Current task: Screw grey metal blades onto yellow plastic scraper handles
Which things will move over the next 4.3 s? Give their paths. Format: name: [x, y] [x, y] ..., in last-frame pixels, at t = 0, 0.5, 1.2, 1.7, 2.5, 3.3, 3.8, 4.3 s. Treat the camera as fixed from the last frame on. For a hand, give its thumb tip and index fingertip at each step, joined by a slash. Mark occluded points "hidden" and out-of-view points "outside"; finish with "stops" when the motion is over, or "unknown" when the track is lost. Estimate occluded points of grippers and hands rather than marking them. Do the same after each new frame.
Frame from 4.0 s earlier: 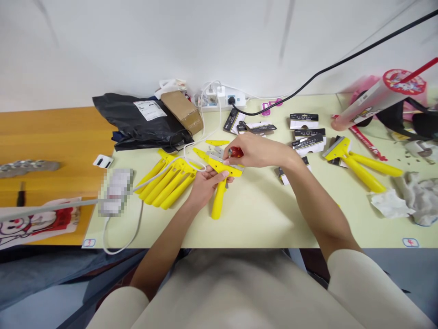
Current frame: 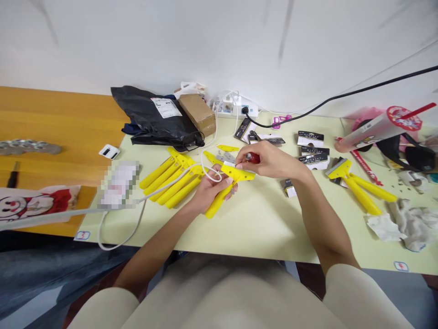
yellow plastic scraper handle: [227, 186] [226, 186] [222, 180] [197, 165] [199, 166] [210, 171] stops
red-handled screwdriver: [253, 158] [252, 160] [246, 160] [245, 163] [224, 167] [236, 153] stops
grey metal blade: [230, 164] [228, 164] [226, 158] [196, 140] [201, 143] [209, 149] stops
left hand: [233, 180]/[225, 177] [232, 178]/[227, 176] [228, 172]/[219, 167] [194, 152]/[189, 152] [199, 153]/[194, 154] [213, 160]/[202, 162] stops
right hand: [240, 167]/[239, 169] [236, 167]/[237, 168] [234, 160]/[234, 163] [236, 167]/[234, 167] [222, 168]/[224, 171] [226, 155]/[224, 157] [229, 157]/[226, 159] [227, 158]/[228, 159]

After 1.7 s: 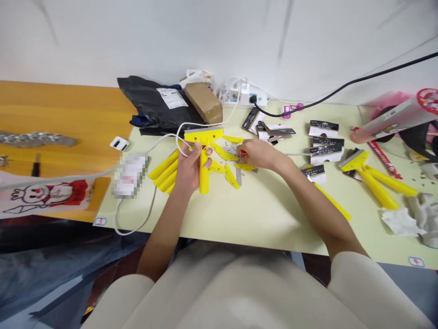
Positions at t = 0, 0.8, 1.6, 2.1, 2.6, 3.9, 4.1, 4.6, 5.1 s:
yellow plastic scraper handle: [205, 155] [207, 157] [218, 162] [218, 162] [219, 163] [215, 165] [218, 166] [219, 166] [221, 165]
red-handled screwdriver: [253, 154] [231, 158] [245, 143] [244, 145] [243, 146] [252, 163] [260, 143] [248, 146] [253, 143]
grey metal blade: [203, 130] [209, 133] [217, 139] [217, 139] [217, 140] [221, 141] [222, 142] [220, 143] [225, 143]
left hand: [202, 142]/[197, 143] [207, 143]/[201, 144] [221, 151]/[210, 152] [222, 151]/[211, 153] [223, 152]/[213, 153] [219, 152]/[211, 153] [221, 152]/[212, 154] [224, 153]/[213, 154] [226, 153]/[215, 156]
right hand: [244, 158]/[241, 159] [230, 159]/[231, 162] [234, 146]/[232, 148] [237, 148]/[234, 150] [235, 149]/[236, 150] [247, 166]/[248, 170] [243, 149]/[244, 150] [241, 149]/[236, 151] [245, 147]/[241, 150]

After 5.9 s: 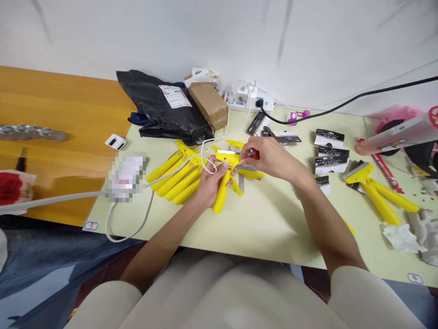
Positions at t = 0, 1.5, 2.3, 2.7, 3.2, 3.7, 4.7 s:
yellow plastic scraper handle: [225, 175] [210, 163] [216, 168] [224, 175] [229, 183] [228, 184] [232, 187]
red-handled screwdriver: [254, 154] [261, 147] [256, 156] [275, 140] [250, 158] [249, 160] [255, 157]
grey metal blade: [228, 152] [214, 138] [223, 143] [233, 152] hidden hidden hidden
left hand: [233, 163]/[221, 163] [214, 150]/[203, 150] [220, 154]/[212, 155] [231, 161]/[223, 162] [240, 170]/[229, 170] [240, 171]/[230, 170] [245, 177]/[232, 174]
right hand: [245, 160]/[242, 160] [244, 152]/[242, 146] [247, 158]/[244, 159] [261, 144]/[256, 146] [244, 163]/[237, 166] [242, 164]/[237, 168] [242, 171]/[245, 169]

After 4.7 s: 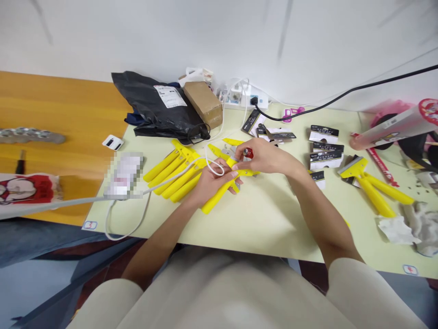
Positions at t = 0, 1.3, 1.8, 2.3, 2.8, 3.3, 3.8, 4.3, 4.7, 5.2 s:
yellow plastic scraper handle: [227, 183] [268, 159] [269, 154] [228, 156] [207, 148] [207, 149] [209, 151] [210, 150] [217, 157] [219, 157]
red-handled screwdriver: [248, 154] [298, 135] [304, 131] [313, 137] [247, 161] [234, 159] [234, 158] [243, 149] [244, 139] [254, 135]
grey metal blade: hidden hidden hidden [234, 127] [206, 121] [207, 121] [210, 123] [210, 123] [215, 127] [220, 132]
left hand: [239, 173]/[227, 170] [256, 180]/[271, 166] [257, 167]/[277, 154] [232, 155]/[223, 130] [209, 149]/[198, 125] [209, 149]/[199, 125] [211, 152]/[202, 128] [212, 151]/[202, 128] [220, 158]/[211, 137] [222, 161]/[213, 141]
right hand: [236, 167]/[239, 166] [278, 147]/[277, 143] [273, 140]/[275, 138] [279, 139]/[276, 142] [236, 165]/[230, 165] [222, 164]/[220, 164] [224, 161]/[223, 163] [234, 152]/[233, 155] [231, 141]/[230, 144] [233, 146]/[238, 141]

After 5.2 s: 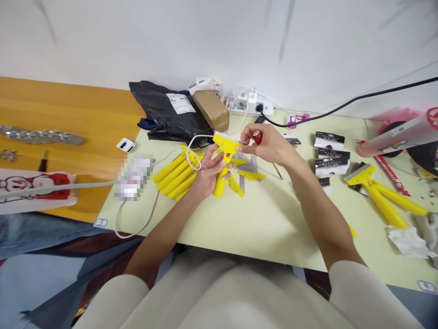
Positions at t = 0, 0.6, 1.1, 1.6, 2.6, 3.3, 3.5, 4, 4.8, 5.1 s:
yellow plastic scraper handle: [225, 161] [228, 163] [227, 163] [228, 164] [219, 156] [216, 155] [217, 155] [234, 171] [236, 174] [236, 175]
red-handled screwdriver: [260, 141] [260, 141] [257, 145] [255, 148] [260, 157] [243, 178] [243, 179] [256, 149] [264, 145] [262, 145]
grey metal blade: [227, 137] [231, 138] [231, 138] [230, 137] [221, 133] [218, 131] [219, 131] hidden hidden hidden
left hand: [228, 165]/[220, 146] [230, 166]/[225, 146] [230, 165]/[224, 146] [230, 166]/[223, 146] [222, 155]/[211, 136] [219, 154]/[209, 136] [218, 155]/[210, 138] [239, 171]/[235, 154] [243, 174]/[239, 155] [242, 176]/[238, 160]
right hand: [239, 150]/[245, 146] [244, 149]/[242, 144] [244, 148]/[237, 145] [243, 152]/[239, 152] [247, 162]/[243, 160] [235, 183]/[234, 188] [237, 186]/[237, 189] [244, 152]/[243, 154] [244, 156]/[243, 151] [240, 155]/[244, 154]

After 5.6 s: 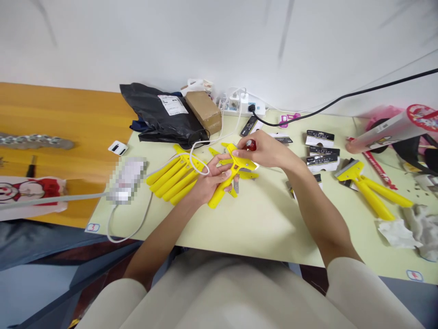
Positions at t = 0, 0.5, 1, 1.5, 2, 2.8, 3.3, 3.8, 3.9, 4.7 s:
yellow plastic scraper handle: [230, 175] [236, 173] [260, 149] [262, 148] [242, 163] [236, 173] stops
red-handled screwdriver: [252, 146] [260, 142] [286, 131] [283, 130] [279, 134] [374, 136] [363, 135] [355, 135] [355, 135] [347, 153]
left hand: [234, 173]/[230, 160] [243, 172]/[235, 156] [255, 169]/[267, 160] [254, 170]/[266, 166] [249, 159]/[242, 138] [237, 170]/[238, 158] stops
right hand: [234, 155]/[241, 158] [242, 151]/[253, 154] [255, 138]/[275, 142] [254, 136]/[266, 140] [249, 129]/[261, 148] unknown

